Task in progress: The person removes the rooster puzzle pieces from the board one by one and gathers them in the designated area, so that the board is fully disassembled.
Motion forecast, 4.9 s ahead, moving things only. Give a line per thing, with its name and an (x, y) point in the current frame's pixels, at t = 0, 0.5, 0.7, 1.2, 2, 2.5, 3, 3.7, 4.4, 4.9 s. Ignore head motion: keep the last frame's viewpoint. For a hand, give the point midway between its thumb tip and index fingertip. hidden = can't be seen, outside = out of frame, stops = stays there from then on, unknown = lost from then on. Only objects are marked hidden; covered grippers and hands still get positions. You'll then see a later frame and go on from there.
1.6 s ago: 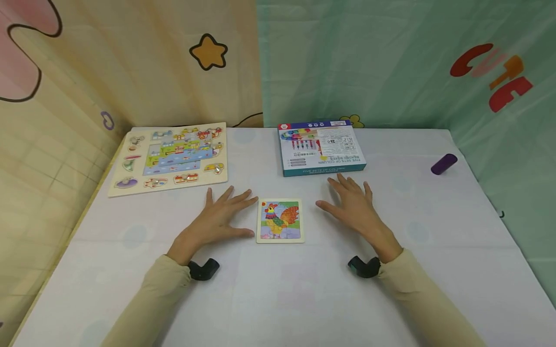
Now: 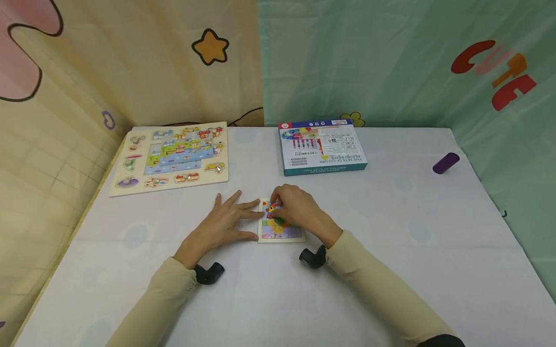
rooster head and sun puzzle piece: (269, 207) (269, 207) (269, 207) (269, 207) (269, 206) (269, 206) (269, 206) (268, 208) (276, 208) (313, 205)
right hand: (269, 210) (270, 211) (269, 211) (270, 211) (270, 209) (270, 206) (268, 210) (269, 204) (279, 203) (315, 199)

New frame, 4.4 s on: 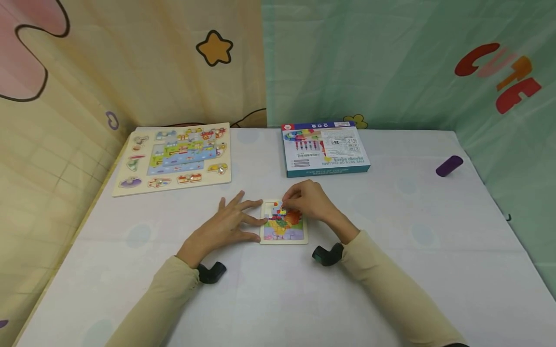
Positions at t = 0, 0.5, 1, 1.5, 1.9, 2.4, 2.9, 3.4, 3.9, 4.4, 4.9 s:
rooster head and sun puzzle piece: (279, 209) (315, 207) (322, 207) (321, 207) hidden hidden hidden hidden hidden hidden (321, 207)
blue sky puzzle piece: hidden (284, 209) (284, 209) (284, 209) (284, 209) (284, 209) (282, 209) (282, 208) (283, 208) (297, 205) (329, 206)
right hand: (282, 205) (317, 200) (326, 202) (324, 201) (305, 203) (276, 210) (275, 212) (275, 208) (283, 205) (299, 202) (330, 201)

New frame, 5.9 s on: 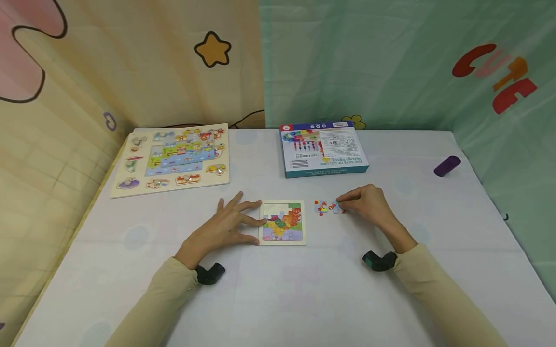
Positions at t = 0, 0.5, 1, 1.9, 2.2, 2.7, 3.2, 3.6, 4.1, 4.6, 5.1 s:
green and red tail puzzle piece: (295, 210) (295, 210) (295, 210) hidden hidden hidden hidden (293, 211) (292, 210) (294, 209) (321, 208)
right hand: (338, 204) (339, 201) (307, 201) (291, 202) (290, 201) (290, 203) (289, 204) (286, 206) (289, 208) (293, 206) (322, 202)

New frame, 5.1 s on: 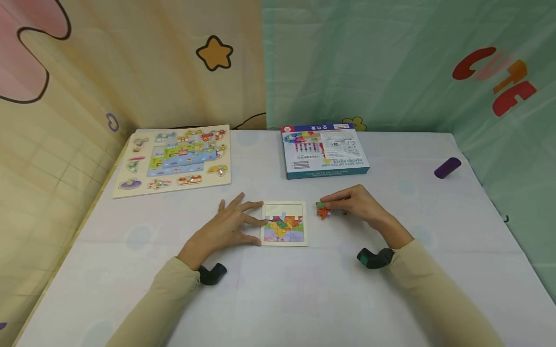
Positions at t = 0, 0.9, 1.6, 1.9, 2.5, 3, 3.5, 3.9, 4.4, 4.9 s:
green and red tail puzzle piece: (322, 209) (357, 209) stops
green and purple puzzle piece: (271, 224) (271, 224) (271, 224) (271, 224) (271, 224) (271, 224) (271, 224) (271, 223) (271, 223) (283, 219)
right hand: (323, 203) (357, 204) (357, 201) (334, 206) (274, 221) (273, 223) (274, 224) (274, 222) (273, 222) (286, 218)

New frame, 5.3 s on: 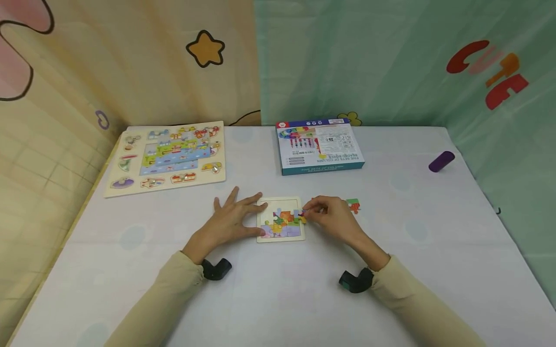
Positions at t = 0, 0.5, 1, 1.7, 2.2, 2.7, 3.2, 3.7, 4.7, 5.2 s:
green and purple puzzle piece: (299, 217) (316, 220) (317, 219) (317, 220) hidden hidden hidden hidden hidden hidden
rooster body puzzle piece: (281, 219) (281, 219) (281, 219) (281, 219) (281, 219) (281, 219) (280, 220) (281, 219) (295, 219) (322, 222)
right hand: (303, 215) (318, 217) (320, 217) (322, 217) (302, 214) (283, 218) (283, 219) (283, 219) (298, 215) (325, 217)

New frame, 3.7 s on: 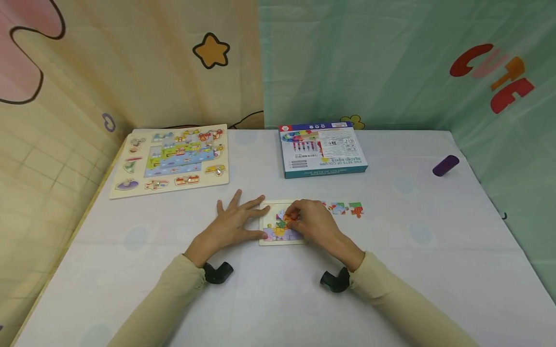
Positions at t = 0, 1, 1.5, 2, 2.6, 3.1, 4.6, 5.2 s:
rooster body puzzle piece: (283, 222) (297, 222) (324, 225) (340, 224) (341, 224) (341, 225) hidden hidden
right hand: (285, 222) (300, 218) (327, 220) (343, 220) (345, 221) (344, 220) (295, 224) (298, 222)

